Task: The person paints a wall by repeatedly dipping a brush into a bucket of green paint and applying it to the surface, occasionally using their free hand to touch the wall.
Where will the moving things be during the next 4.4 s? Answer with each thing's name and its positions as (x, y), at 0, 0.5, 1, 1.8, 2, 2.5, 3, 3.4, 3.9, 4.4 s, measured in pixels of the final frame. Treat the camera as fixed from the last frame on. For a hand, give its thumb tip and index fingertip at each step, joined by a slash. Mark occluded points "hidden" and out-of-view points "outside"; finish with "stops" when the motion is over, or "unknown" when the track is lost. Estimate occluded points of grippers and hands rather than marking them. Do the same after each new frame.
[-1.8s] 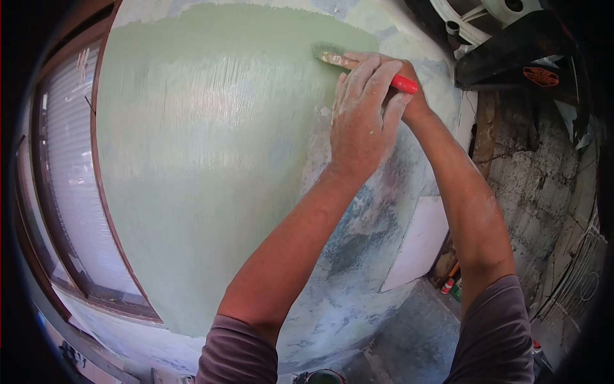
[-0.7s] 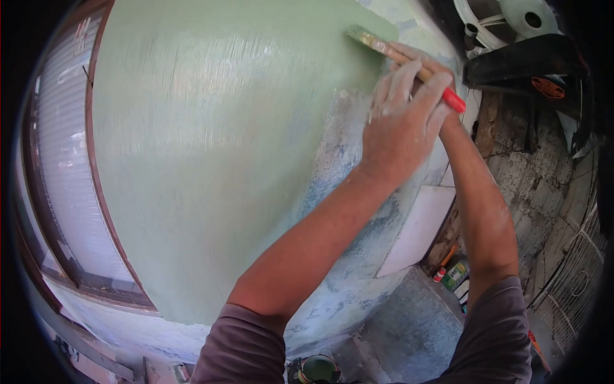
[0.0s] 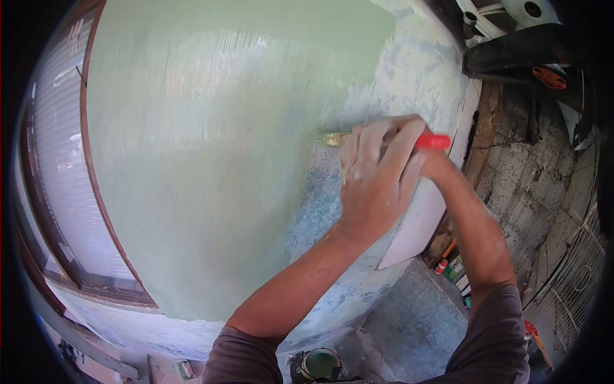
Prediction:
wide paintbrush with red-tipped wooden handle: (376, 139) (379, 55) (363, 125) (362, 122) (353, 152) (369, 120) (364, 82) (344, 180) (334, 224) (363, 135)
left hand: (412, 158)/(412, 127) (424, 103)/(422, 72) (397, 177)/(403, 151) (400, 175)/(406, 151) (389, 209)/(396, 186) (420, 125)/(417, 103) (406, 125)/(408, 109) (366, 232)/(380, 214) (364, 259)/(374, 242) (393, 184)/(402, 164)
right hand: (375, 149)/(365, 132) (379, 58)/(370, 42) (361, 128)/(349, 112) (360, 127)/(350, 105) (350, 159)/(342, 140) (374, 142)/(364, 124) (366, 93)/(359, 76) (341, 185)/(335, 163) (335, 229)/(324, 212) (359, 141)/(352, 118)

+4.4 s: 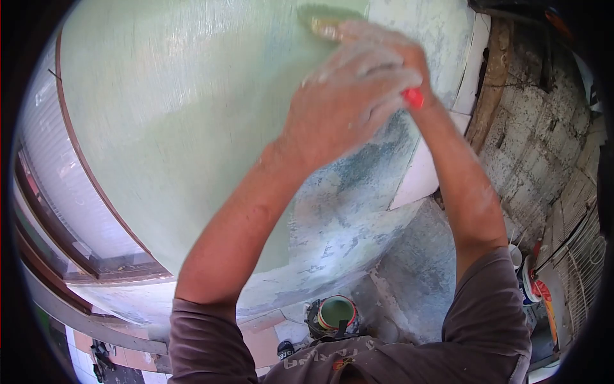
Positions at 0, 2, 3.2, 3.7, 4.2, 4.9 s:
wide paintbrush with red-tipped wooden handle: (357, 50) (381, 30) hidden (298, 207) (317, 251) (336, 292)
left hand: (399, 104)/(407, 80) (378, 35)/(388, 10) unknown
right hand: (353, 59)/(342, 34) (336, 9)/outside unknown

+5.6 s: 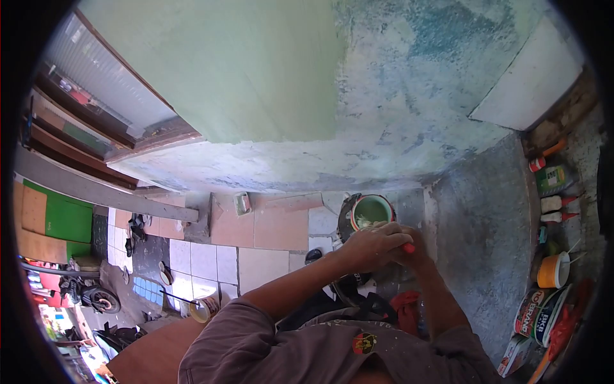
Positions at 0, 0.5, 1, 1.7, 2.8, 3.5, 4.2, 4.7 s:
wide paintbrush with red-tipped wooden handle: (384, 236) (398, 222) (388, 214) (372, 211) (394, 222) (392, 133) (396, 83) (385, 128)
left hand: (398, 253)/(409, 240) (353, 200)/(353, 191) (355, 214)/(351, 204) (356, 215)/(353, 202) (352, 211)/(350, 204) (405, 186)/(400, 144) (431, 176)/(428, 134) (413, 177)/(406, 142)
right hand: (383, 247)/(382, 234) (395, 216)/(395, 211) (382, 211)/(385, 202) (366, 210)/(370, 202) (406, 221)/(400, 212) (387, 137)/(383, 116) (393, 95)/(389, 71) (380, 134)/(373, 116)

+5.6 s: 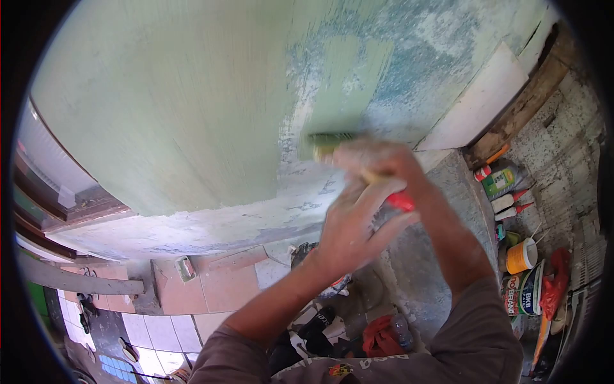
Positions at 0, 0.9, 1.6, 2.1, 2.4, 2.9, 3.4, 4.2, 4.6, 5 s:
wide paintbrush with red-tipped wooden handle: (357, 168) (377, 137) (355, 165) outside (354, 147) (331, 198) (330, 150) (304, 199) (314, 143) (303, 176)
left hand: (411, 221)/(401, 185) (444, 198)/(431, 156) (407, 228)/(401, 194) (539, 140)/(538, 80) (396, 234)/(397, 199) (358, 251)/(354, 229) (380, 238)/(378, 208) (331, 253)/(326, 232) (370, 227)/(363, 193) (336, 246)/(329, 223)
right hand: (355, 176)/(342, 154) (365, 148)/(346, 124) (351, 169)/(337, 147) (430, 4)/outside (352, 152)/(343, 129) (328, 199)/(320, 189) (318, 155)/(310, 134) (299, 202)/(290, 190) (300, 149)/(283, 122) (301, 178)/(283, 163)

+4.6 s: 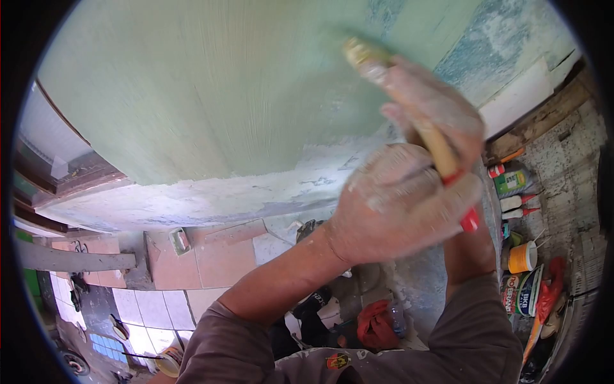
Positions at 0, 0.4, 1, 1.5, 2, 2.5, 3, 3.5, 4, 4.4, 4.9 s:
wide paintbrush with red-tipped wooden handle: (408, 110) (356, 148) (374, 131) (418, 83) (355, 153) hidden (356, 162) hidden (386, 115) (335, 187) (411, 135)
left hand: (445, 213)/(460, 177) (381, 229)/(382, 204) (421, 185)/(416, 151) (448, 203)/(465, 164) (397, 198)/(390, 171) unknown
right hand: (381, 115)/(380, 77) (351, 149)/(337, 130) (355, 148)/(342, 122) (399, 88)/(393, 48) (347, 160)/(331, 140) unknown

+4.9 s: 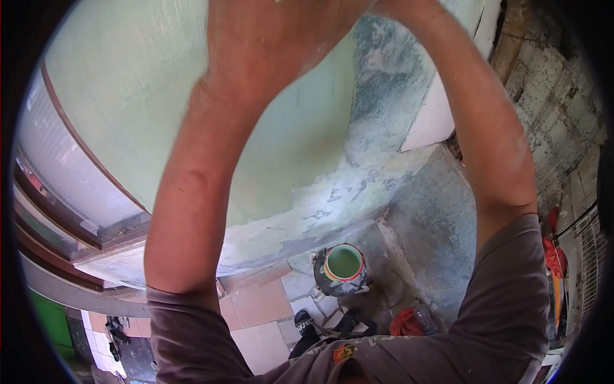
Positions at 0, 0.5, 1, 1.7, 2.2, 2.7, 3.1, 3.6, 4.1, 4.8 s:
wide paintbrush with red-tipped wooden handle: (323, 168) (352, 91) (329, 190) (325, 103) (317, 209) (331, 157) (353, 73) (340, 166) (341, 174) (343, 187)
left hand: outside (382, 154)/(383, 128) (351, 209)/(343, 196) (352, 162)/(353, 135) (336, 239)/(329, 225) (389, 8)/outside (373, 133)/(387, 102) (366, 176)/(358, 161) outside (360, 209)/(364, 189)
right hand: outside (342, 102)/(325, 83) (325, 200)/(314, 189) (318, 103)/(299, 89) (313, 218)/(303, 208) (326, 5)/outside (348, 81)/(327, 60) (339, 174)/(330, 164) outside (344, 191)/(335, 172)

